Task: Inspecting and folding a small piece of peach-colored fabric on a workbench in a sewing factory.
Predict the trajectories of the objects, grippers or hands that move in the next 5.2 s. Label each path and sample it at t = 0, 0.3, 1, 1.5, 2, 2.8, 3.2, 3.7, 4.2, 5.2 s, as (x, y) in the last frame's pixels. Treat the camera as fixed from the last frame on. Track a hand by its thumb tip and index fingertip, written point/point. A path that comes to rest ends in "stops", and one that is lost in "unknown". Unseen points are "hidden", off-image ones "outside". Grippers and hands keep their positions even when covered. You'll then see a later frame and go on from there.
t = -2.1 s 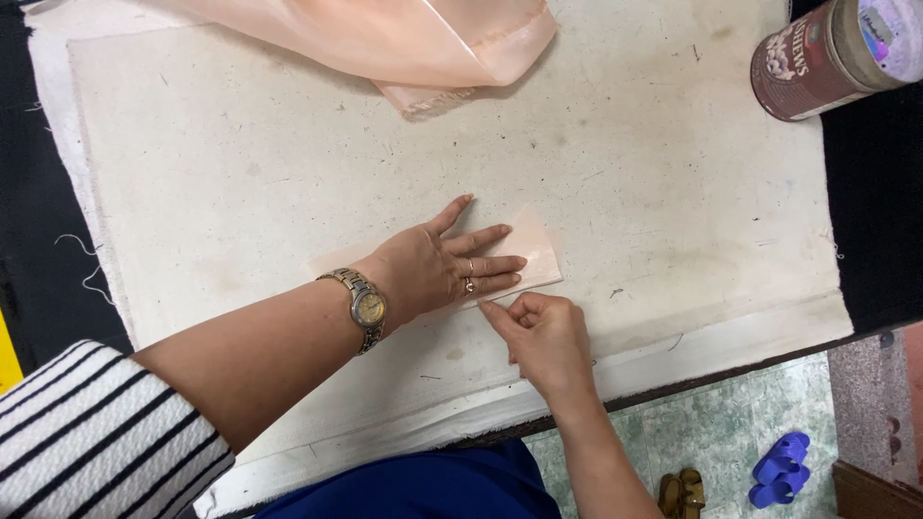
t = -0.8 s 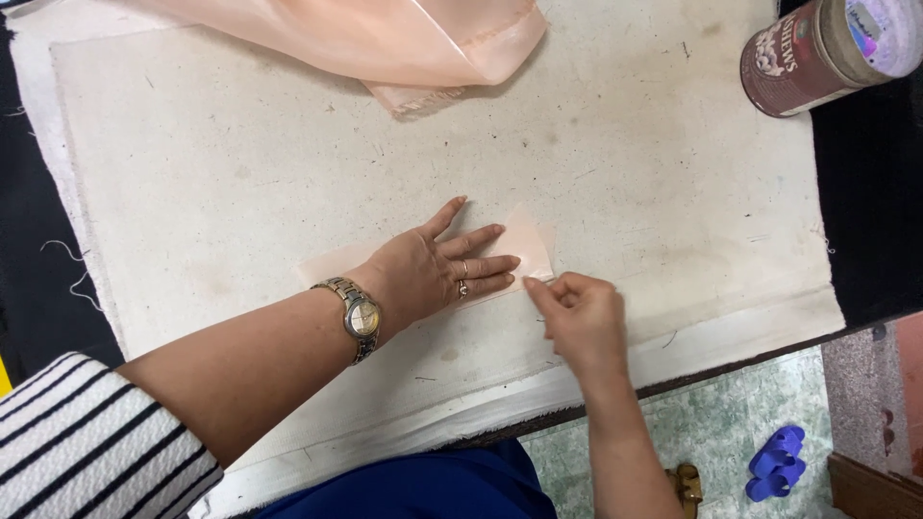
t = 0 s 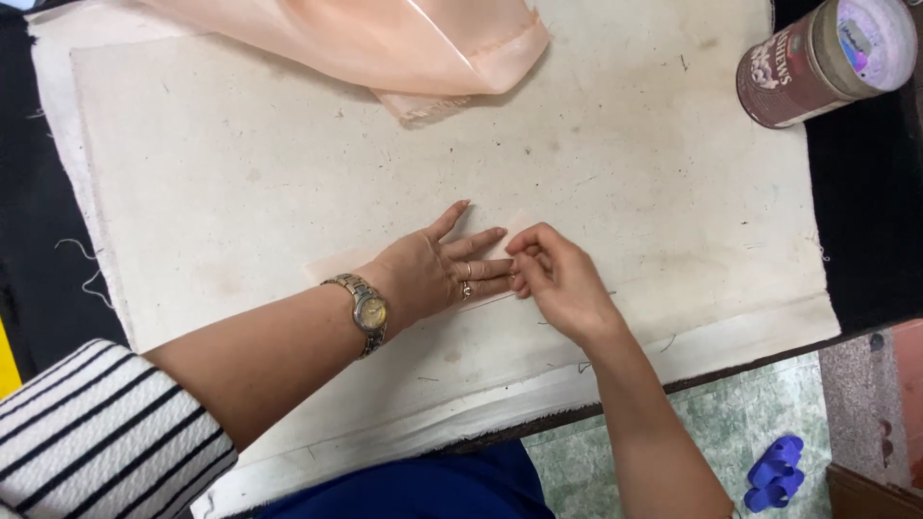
left hand: (395, 289)/(507, 284) (364, 311)/(434, 286) (458, 334)/(386, 320) (489, 311)/(396, 314) (485, 310)/(395, 314) (430, 328)/(373, 325) (400, 336)/(361, 330) (366, 348)/(334, 349) (358, 356)/(339, 354) (363, 340)/(367, 328)
right hand: (527, 259)/(514, 249) (508, 286)/(512, 261) (507, 288)/(514, 264) (512, 288)/(519, 263) (512, 285)/(520, 261) (511, 286)/(518, 261) (510, 286)/(518, 262) (511, 285)/(519, 262) (517, 286)/(523, 262) (548, 282)/(539, 272)

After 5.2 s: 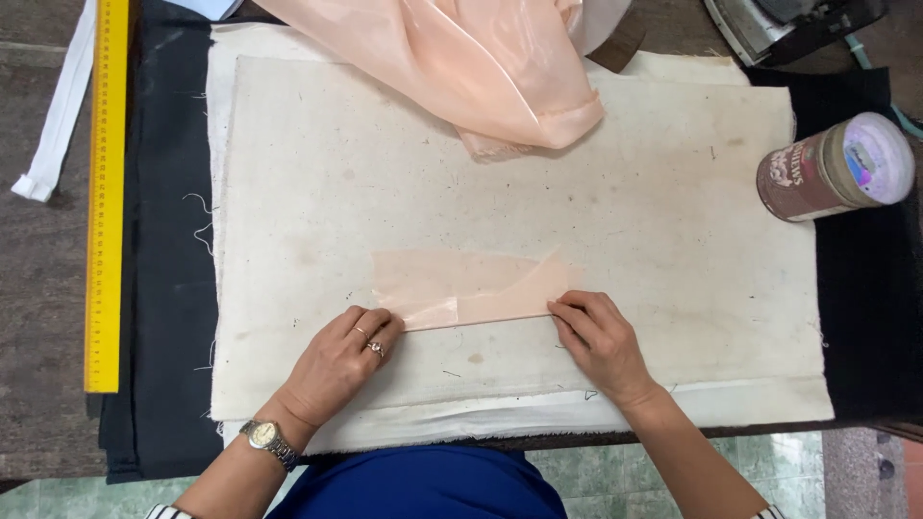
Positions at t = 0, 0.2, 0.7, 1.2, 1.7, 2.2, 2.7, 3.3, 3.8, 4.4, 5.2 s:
small peach fabric strip: (472, 288) (471, 288) (447, 325) (430, 317) (459, 311) (429, 355) (415, 379) (409, 380) (428, 360) (431, 371) (445, 360)
left hand: (388, 336)/(394, 326) (382, 329)/(391, 319) (326, 310)/(333, 309) (328, 292)/(328, 278) (462, 293)/(466, 288) (414, 259)/(447, 318) (453, 324)/(458, 335) (453, 321)/(456, 325) (460, 320)/(442, 333) (462, 333)/(485, 321) (457, 336)/(464, 329)
right hand: (558, 318)/(552, 308) (556, 314)/(553, 308) (575, 309)/(568, 307) (533, 298)/(529, 296) (544, 303)/(536, 298) (531, 312)/(526, 316) (517, 323)/(517, 326) (502, 344)/(500, 306) (480, 346)/(475, 346) (480, 328)/(472, 309) (473, 354)/(472, 301)

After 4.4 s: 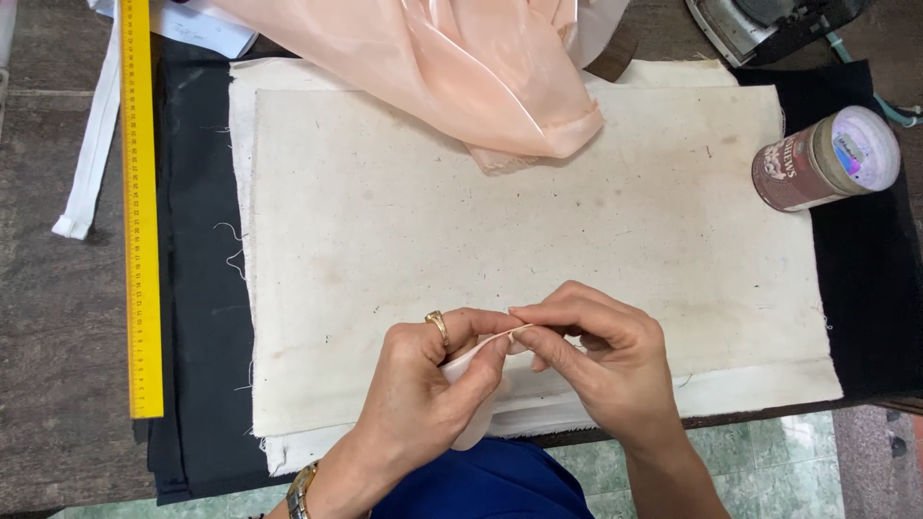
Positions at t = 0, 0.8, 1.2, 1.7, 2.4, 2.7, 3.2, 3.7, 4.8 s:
small peach fabric strip: (479, 378) (491, 367) (485, 376) (479, 378) (489, 378) (478, 364) (480, 358) (484, 378) (476, 310)
left hand: (506, 342)/(523, 329) (501, 344)/(504, 337) (501, 339)/(501, 333) (500, 331)/(497, 321) (502, 343)/(520, 326) (498, 335)/(499, 338) (493, 329)/(482, 337) (494, 336)/(507, 330) (469, 334)/(467, 313)
right hand: (520, 336)/(512, 319) (517, 360)/(511, 312) (529, 339)/(525, 318) (523, 347)/(527, 344) (516, 342)/(516, 317) (525, 325)/(527, 317) (500, 345)/(504, 344) (506, 337)/(509, 320) (526, 333)/(525, 325)

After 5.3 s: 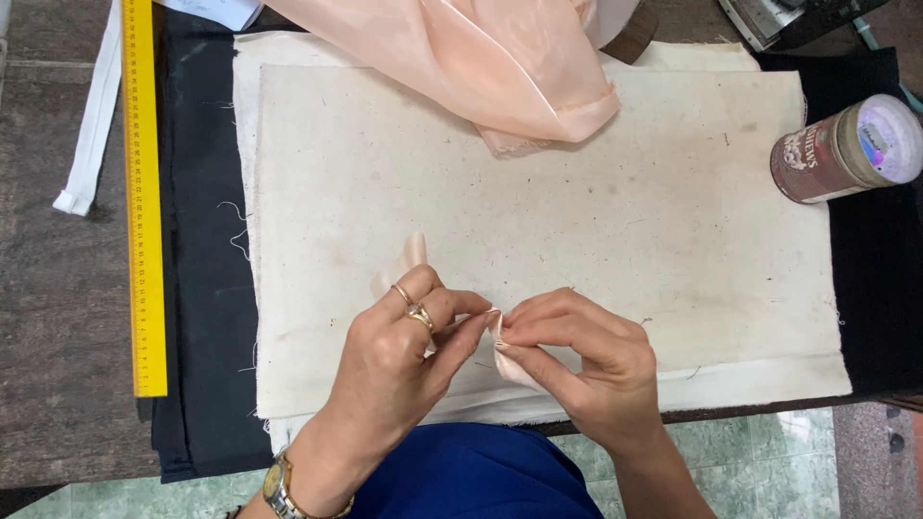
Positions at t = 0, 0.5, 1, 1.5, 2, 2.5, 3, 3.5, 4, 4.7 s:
small peach fabric strip: (493, 329) (496, 338) (507, 348) (498, 313) (513, 332) (512, 329) (506, 330) (512, 340) (504, 331) (517, 353)
left hand: (484, 315)/(482, 308) (497, 329)/(508, 317) (505, 336)/(522, 324) (486, 317)/(473, 322) (500, 330)/(519, 322) (493, 329)/(489, 316) (496, 330)/(502, 323) (498, 334)/(510, 325) (486, 323)/(476, 329) (503, 336)/(511, 324)
right hand: (504, 344)/(510, 341) (503, 336)/(511, 334) (515, 332)/(521, 314) (516, 333)/(517, 323) (511, 333)/(524, 308) (517, 325)/(521, 319) (499, 344)/(507, 338) (510, 334)/(513, 324) (501, 342)/(502, 334) (509, 333)/(517, 319)

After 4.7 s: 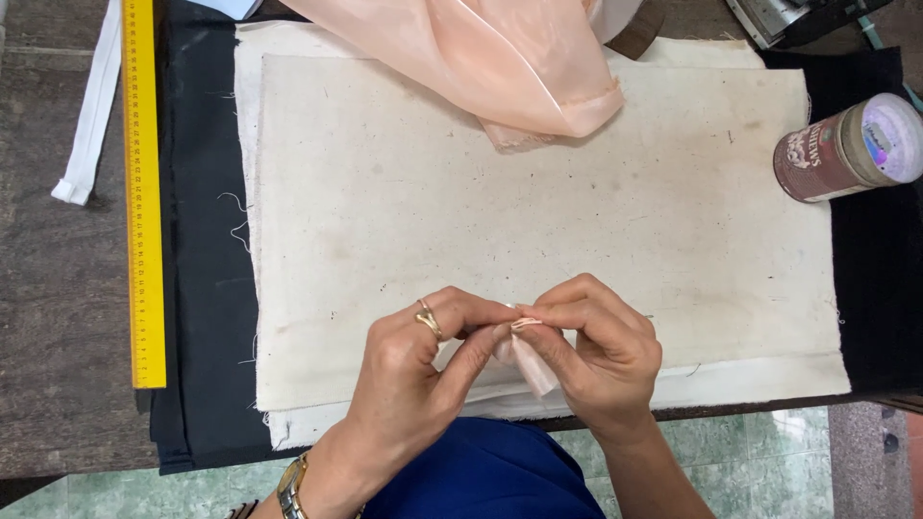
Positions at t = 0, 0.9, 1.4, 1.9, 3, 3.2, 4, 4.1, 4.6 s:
small peach fabric strip: (524, 346) (520, 339) (515, 348) (453, 273) (423, 254) stops
left hand: (510, 329)/(518, 317) (501, 328)/(512, 317) (479, 315)/(479, 298) (349, 270)/(352, 253) (437, 344)/(422, 278) (397, 340)/(380, 278) (339, 303)/(325, 308) stops
right hand: (515, 327)/(523, 313) (510, 328)/(512, 301) (509, 317)/(501, 305) (549, 264)/(547, 252) (447, 329)/(451, 273) (494, 315)/(499, 266) (511, 278)/(526, 280) stops

